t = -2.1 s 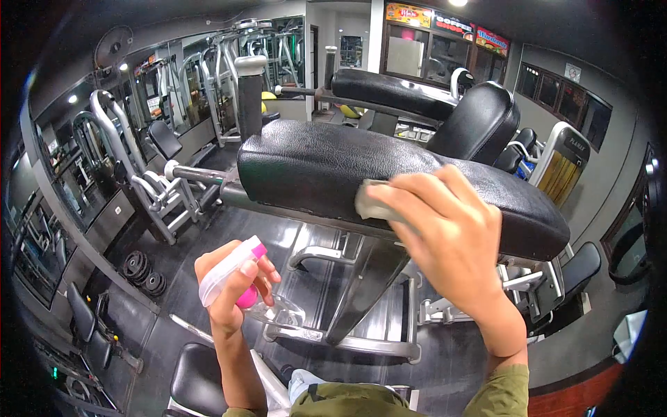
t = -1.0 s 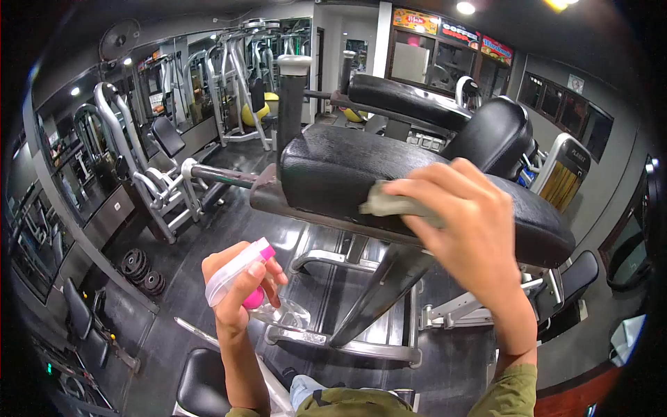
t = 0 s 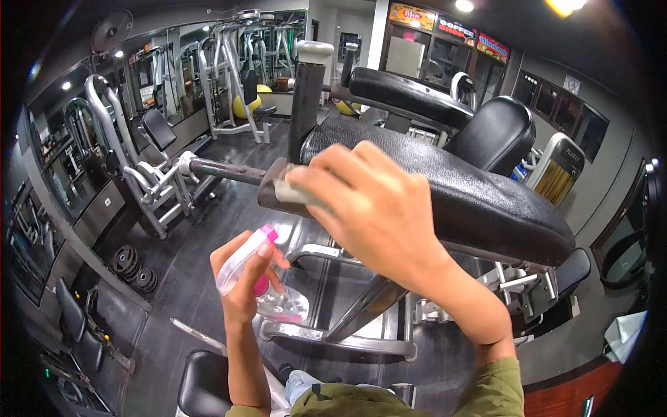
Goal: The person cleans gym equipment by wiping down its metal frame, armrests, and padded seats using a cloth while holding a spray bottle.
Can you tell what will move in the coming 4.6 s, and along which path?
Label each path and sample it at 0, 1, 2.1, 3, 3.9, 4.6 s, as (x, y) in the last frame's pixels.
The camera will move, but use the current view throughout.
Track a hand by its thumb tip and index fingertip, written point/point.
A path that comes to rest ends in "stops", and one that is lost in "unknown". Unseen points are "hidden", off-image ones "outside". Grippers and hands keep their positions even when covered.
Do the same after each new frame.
clear spray bottle with pink nozzle: (261, 284) (242, 291) (309, 286) (389, 294) (450, 298) (485, 286)
gray-green cleaning cloth: (297, 189) (317, 231) (445, 266) (441, 257) (528, 284) (520, 278)
left hand: (264, 244)/(276, 249) (246, 263)/(254, 266) (317, 269)/(323, 275) (402, 275)/(396, 279) (466, 283)/(458, 287) (502, 271)/(492, 275)
right hand: (325, 198)/(315, 181) (323, 240)/(322, 219) (440, 266)/(454, 252) (435, 266)/(450, 249) (524, 281)/(536, 274) (518, 271)/(528, 267)

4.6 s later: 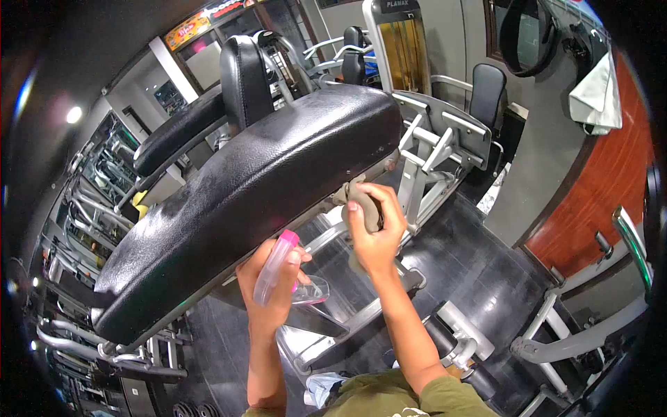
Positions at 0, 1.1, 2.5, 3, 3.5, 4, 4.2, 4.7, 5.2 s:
clear spray bottle with pink nozzle: (289, 281) (293, 275) (259, 342) (254, 363) (254, 368) (249, 372) (249, 375) (257, 376) (263, 376)
gray-green cleaning cloth: (361, 206) (385, 205) (304, 298) (283, 301) (266, 307) (262, 317) (240, 303) (269, 286) (290, 289)
left hand: (294, 249)/(300, 252) (299, 246)/(305, 251) (245, 321)/(253, 320) (242, 345)/(252, 343) (253, 357)/(256, 356) (244, 358)/(250, 358) (243, 360)/(250, 361) (252, 359)/(260, 361) (258, 359)/(267, 362)
right hand: (352, 201)/(360, 185) (386, 182)/(389, 173) (303, 294)/(304, 274) (283, 301)/(273, 290) (272, 307)/(257, 298) (268, 321)/(251, 310) (246, 307)/(229, 297) (271, 289)/(261, 280) (284, 274)/(286, 264)

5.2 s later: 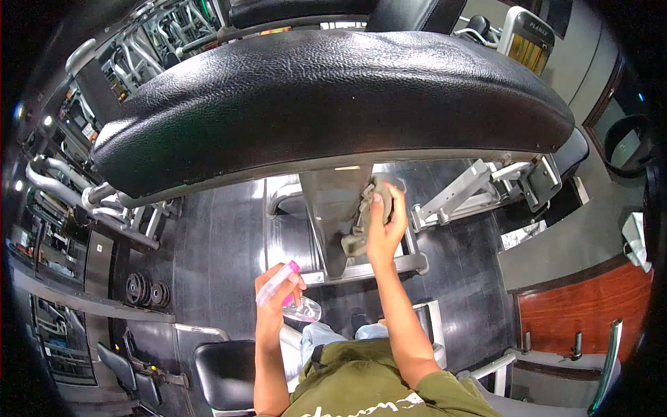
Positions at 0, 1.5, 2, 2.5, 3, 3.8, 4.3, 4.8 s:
clear spray bottle with pink nozzle: (288, 296) (277, 292) (265, 282) (269, 282) (274, 283) (276, 283) (269, 285) (268, 286)
gray-green cleaning cloth: (370, 212) (323, 254) (320, 257) (341, 250) (352, 244) (321, 271) (310, 267) (330, 270)
left hand: (294, 274)/(297, 280) (283, 271)/(288, 276) (272, 261)/(276, 267) (277, 261)/(281, 268) (283, 263)/(287, 269) (285, 264)/(289, 270) (279, 267)/(283, 272) (277, 269)/(281, 273)
right hand: (375, 193)/(379, 184) (321, 256)/(320, 244) (319, 259)/(319, 249) (339, 249)/(346, 244) (357, 235)/(363, 230) (349, 258)/(352, 257) (333, 255)/(319, 247) (344, 255)/(334, 251)

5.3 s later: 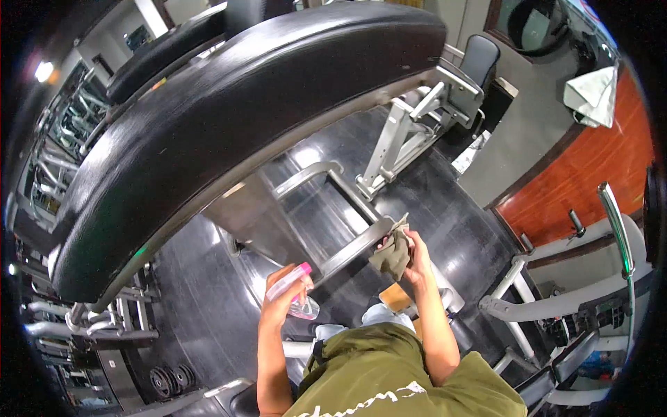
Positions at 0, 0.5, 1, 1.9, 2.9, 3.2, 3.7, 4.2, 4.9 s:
clear spray bottle with pink nozzle: (295, 292) (420, 251) (486, 267) (433, 398) outside outside outside stops
gray-green cleaning cloth: (392, 252) (472, 276) (466, 353) outside outside outside outside stops
left hand: (305, 275)/(306, 279) (436, 240)/(432, 244) (496, 273)/(492, 275) (433, 409)/(430, 407) outside outside outside outside outside
right hand: (406, 230)/(392, 230) (483, 266)/(476, 258) (481, 355)/(482, 349) outside outside outside outside stops

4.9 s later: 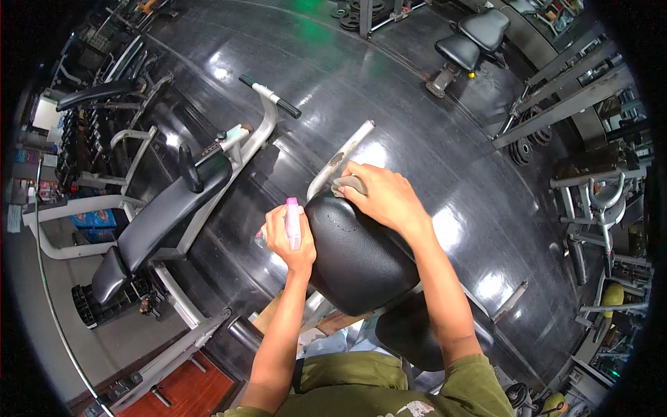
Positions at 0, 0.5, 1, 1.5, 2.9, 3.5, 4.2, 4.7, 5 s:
clear spray bottle with pink nozzle: (289, 226) (288, 227) (288, 226) (288, 225) (320, 334) (343, 345) (338, 355) (332, 353) (331, 354)
gray-green cleaning cloth: (349, 186) (356, 197) (350, 220) (370, 223) (422, 244) (428, 256) (425, 280) (445, 258) (368, 250)
left hand: (300, 206)/(293, 204) (299, 207)/(292, 204) (298, 205)/(291, 204) (300, 205)/(295, 203) (320, 318)/(324, 315) (346, 329)/(347, 325) (337, 340)/(340, 337) (329, 338)/(333, 337) (329, 337)/(333, 335)
right hand: (344, 188)/(349, 173) (353, 197)/(357, 184) (352, 229)/(349, 218) (371, 234)/(364, 216) (416, 246)/(417, 233) (421, 258)/(427, 246) (425, 289)/(418, 288) (441, 259)/(436, 253) (368, 252)/(363, 243)

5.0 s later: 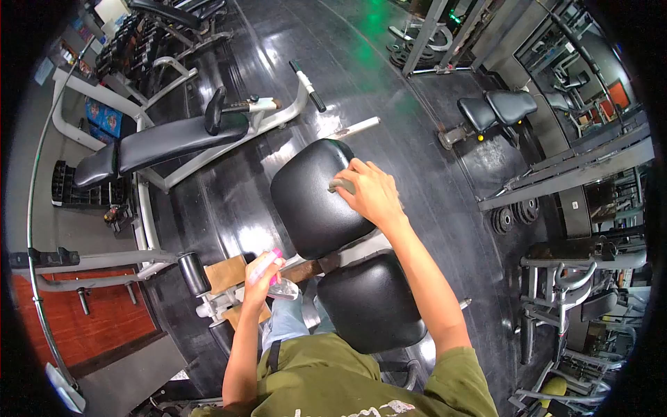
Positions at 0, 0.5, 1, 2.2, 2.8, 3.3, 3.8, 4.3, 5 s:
clear spray bottle with pink nozzle: (273, 277) (264, 281) (256, 287) (249, 276) (221, 240) (233, 228) (261, 202) (240, 211) (236, 208)
gray-green cleaning cloth: (343, 186) (364, 200) (377, 236) (346, 204) (339, 189) (340, 182) (317, 185) (339, 175) (293, 164)
left hand: (279, 258)/(282, 261) (270, 264)/(273, 266) (258, 271)/(262, 269) (258, 262)/(260, 265) (232, 228)/(234, 230) (246, 218)/(246, 222) (278, 189)/(273, 197) (252, 199)/(252, 206) (247, 200)/(246, 204)
right hand: (342, 187)/(341, 178) (366, 205)/(359, 197) (379, 242)/(367, 241) (344, 209)/(343, 200) (338, 193)/(336, 182) (341, 184)/(338, 175) (317, 189)/(315, 180) (295, 187)/(287, 176) (299, 163)/(295, 158)

